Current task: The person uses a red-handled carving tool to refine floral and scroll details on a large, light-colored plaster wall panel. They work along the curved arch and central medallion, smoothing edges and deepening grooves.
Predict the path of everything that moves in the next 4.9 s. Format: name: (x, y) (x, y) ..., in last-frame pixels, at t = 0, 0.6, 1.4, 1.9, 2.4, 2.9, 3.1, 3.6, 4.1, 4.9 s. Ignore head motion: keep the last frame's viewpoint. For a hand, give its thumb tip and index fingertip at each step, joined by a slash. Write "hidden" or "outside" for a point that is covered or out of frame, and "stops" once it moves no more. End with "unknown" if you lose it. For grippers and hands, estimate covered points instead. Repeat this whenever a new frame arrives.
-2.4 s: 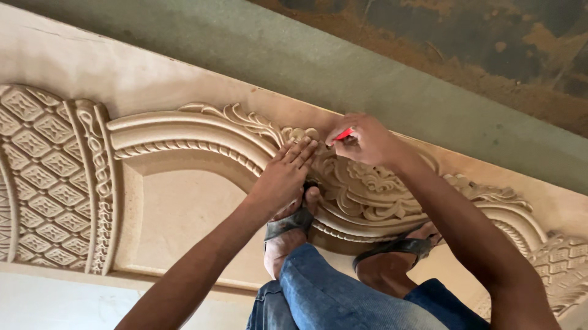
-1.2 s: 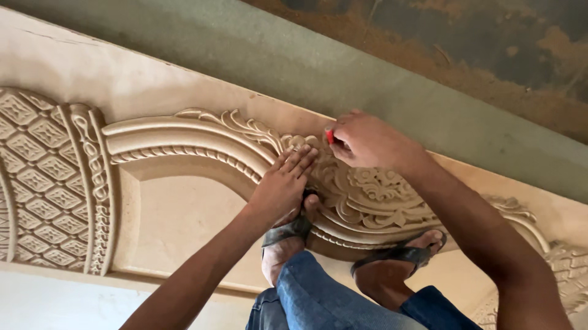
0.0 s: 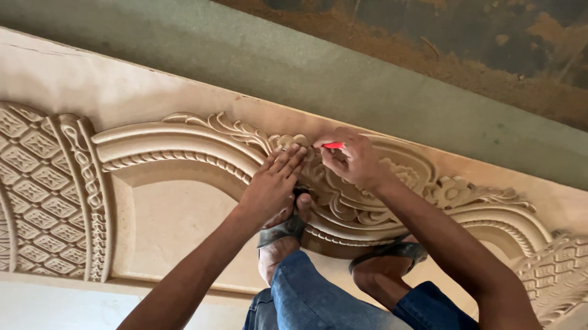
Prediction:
red pencil-like tool: (332, 146) (335, 161) (339, 164) (331, 154) (330, 149) (335, 157) (338, 159) (333, 155) (331, 151) (332, 133)
right hand: (320, 151)/(317, 144) (324, 162)/(319, 152) (327, 165)/(321, 155) (320, 155)/(316, 147) (320, 149)/(316, 141) (326, 159)/(321, 151) (326, 161)/(321, 153) (323, 157)/(316, 147) (320, 153)/(316, 145) (323, 149)/(323, 146)

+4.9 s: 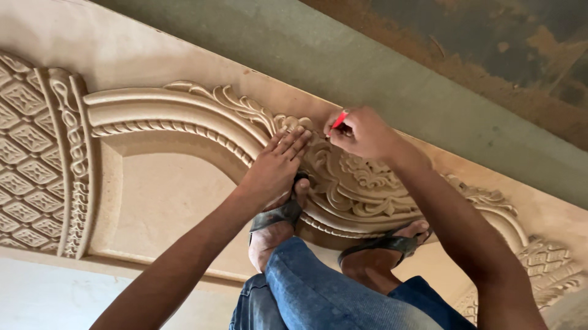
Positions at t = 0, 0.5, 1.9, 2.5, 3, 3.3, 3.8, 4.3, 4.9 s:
red pencil-like tool: (339, 121) (329, 120) (349, 120) (345, 121) (359, 111) (367, 114) (353, 122) (366, 116) (398, 122)
left hand: (296, 172)/(304, 142) (300, 171)/(302, 150) (385, 167)/(388, 161) (381, 162)/(386, 156) (380, 167)/(391, 159) (386, 167)/(387, 162) (380, 168)/(388, 159) (382, 168)/(387, 161) (376, 174)/(388, 169)
right hand: (329, 136)/(329, 133) (327, 136)/(326, 131) (337, 133)/(335, 128) (334, 131)/(331, 128) (347, 121)/(346, 118) (352, 124)/(350, 120) (342, 131)/(341, 126) (355, 123)/(353, 118) (383, 129)/(378, 120)

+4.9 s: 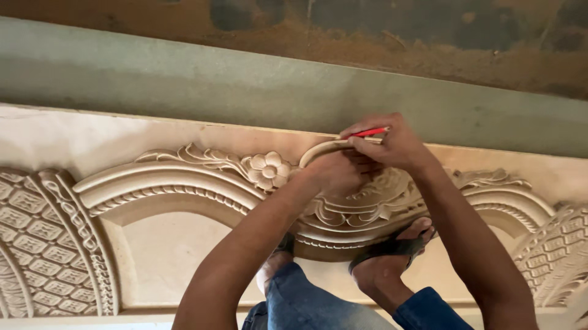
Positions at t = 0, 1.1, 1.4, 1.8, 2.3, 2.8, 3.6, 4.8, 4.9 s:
red pencil-like tool: (367, 133) (361, 138) (370, 136) (370, 138) (391, 134) (400, 137) (390, 138) (406, 140) (402, 138)
right hand: (353, 143)/(347, 135) (349, 146)/(341, 139) (357, 144)/(350, 137) (357, 144)/(350, 138) (374, 138)/(371, 131) (384, 142)/(379, 134) (374, 142)/(368, 135) (390, 140)/(387, 134) (385, 142)/(380, 134)

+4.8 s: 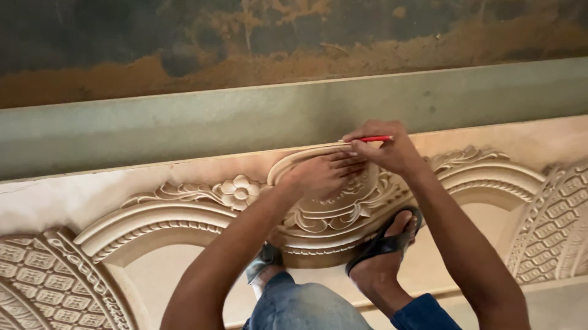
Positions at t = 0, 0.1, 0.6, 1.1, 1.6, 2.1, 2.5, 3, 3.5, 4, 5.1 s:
red pencil-like tool: (370, 139) (366, 138) (391, 138) (385, 139) (381, 135) (409, 120) (580, 141) (415, 135) (397, 141) (398, 140) (420, 133)
left hand: (340, 182)/(361, 166) (342, 184)/(364, 168) (351, 180)/(370, 164) (352, 180)/(370, 163) (350, 182)/(366, 166) (354, 180)/(372, 161) (346, 177)/(351, 168) (370, 190)/(392, 169) (370, 188)/(391, 167) (371, 184)/(390, 164) (368, 178)/(389, 161)
right hand: (355, 143)/(349, 138) (350, 146)/(344, 139) (373, 143)/(368, 137) (367, 143)/(363, 136) (361, 144)/(355, 138) (387, 129)/(380, 122) (538, 147)/(538, 133) (401, 139)/(393, 133) (388, 147)/(376, 138) (389, 146)/(377, 137) (411, 140)/(401, 131)

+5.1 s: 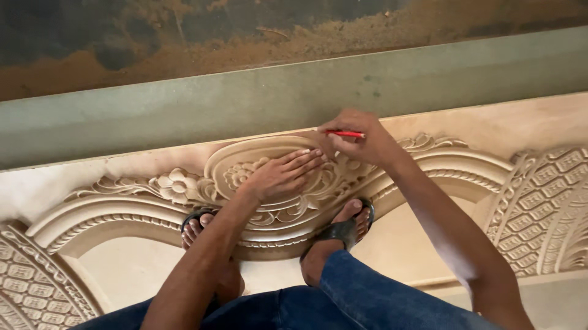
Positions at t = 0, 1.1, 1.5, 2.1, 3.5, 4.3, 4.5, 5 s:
red pencil-like tool: (343, 133) (335, 139) (336, 138) (348, 145) (351, 150) (346, 150) (348, 163) (343, 157)
left hand: (304, 177)/(323, 161) (295, 175)/(300, 160) (297, 171)/(300, 159) (298, 172)/(306, 153) (303, 180)/(308, 152) (309, 179)/(317, 152) stops
right hand: (334, 140)/(323, 130) (324, 144)/(315, 134) (325, 142)/(314, 133) (336, 149)/(326, 137) (338, 149)/(335, 136) (333, 152)/(329, 140) (335, 161)/(331, 151) (328, 162)/(336, 155)

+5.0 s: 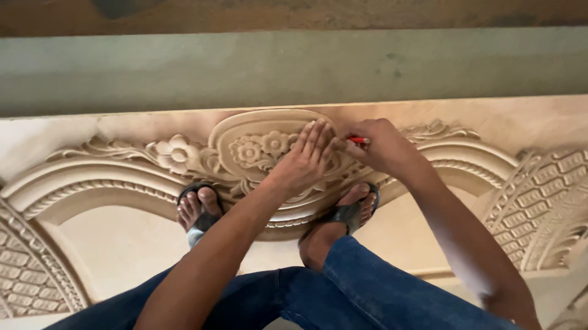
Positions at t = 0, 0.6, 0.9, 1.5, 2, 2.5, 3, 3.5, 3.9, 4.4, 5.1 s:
red pencil-like tool: (356, 140) (337, 110) (274, 105) (185, 131) (333, 112) (370, 141) (352, 127) (325, 125) (330, 126) (347, 133) (340, 137)
left hand: (319, 163)/(332, 134) (320, 161)/(329, 132) (325, 163)/(335, 140) (333, 167)/(338, 147) (319, 164)/(331, 136) (315, 162)/(324, 132) (316, 164)/(325, 135) stops
right hand: (341, 145)/(348, 138) (321, 116)/(315, 109) (258, 113)/(253, 107) (183, 147)/(182, 140) (317, 113)/(316, 110) (355, 143)/(355, 135) (345, 135)/(346, 129) (329, 134)/(336, 133) (329, 133)/(338, 133) (342, 141)/(339, 130) (336, 143)/(342, 139)

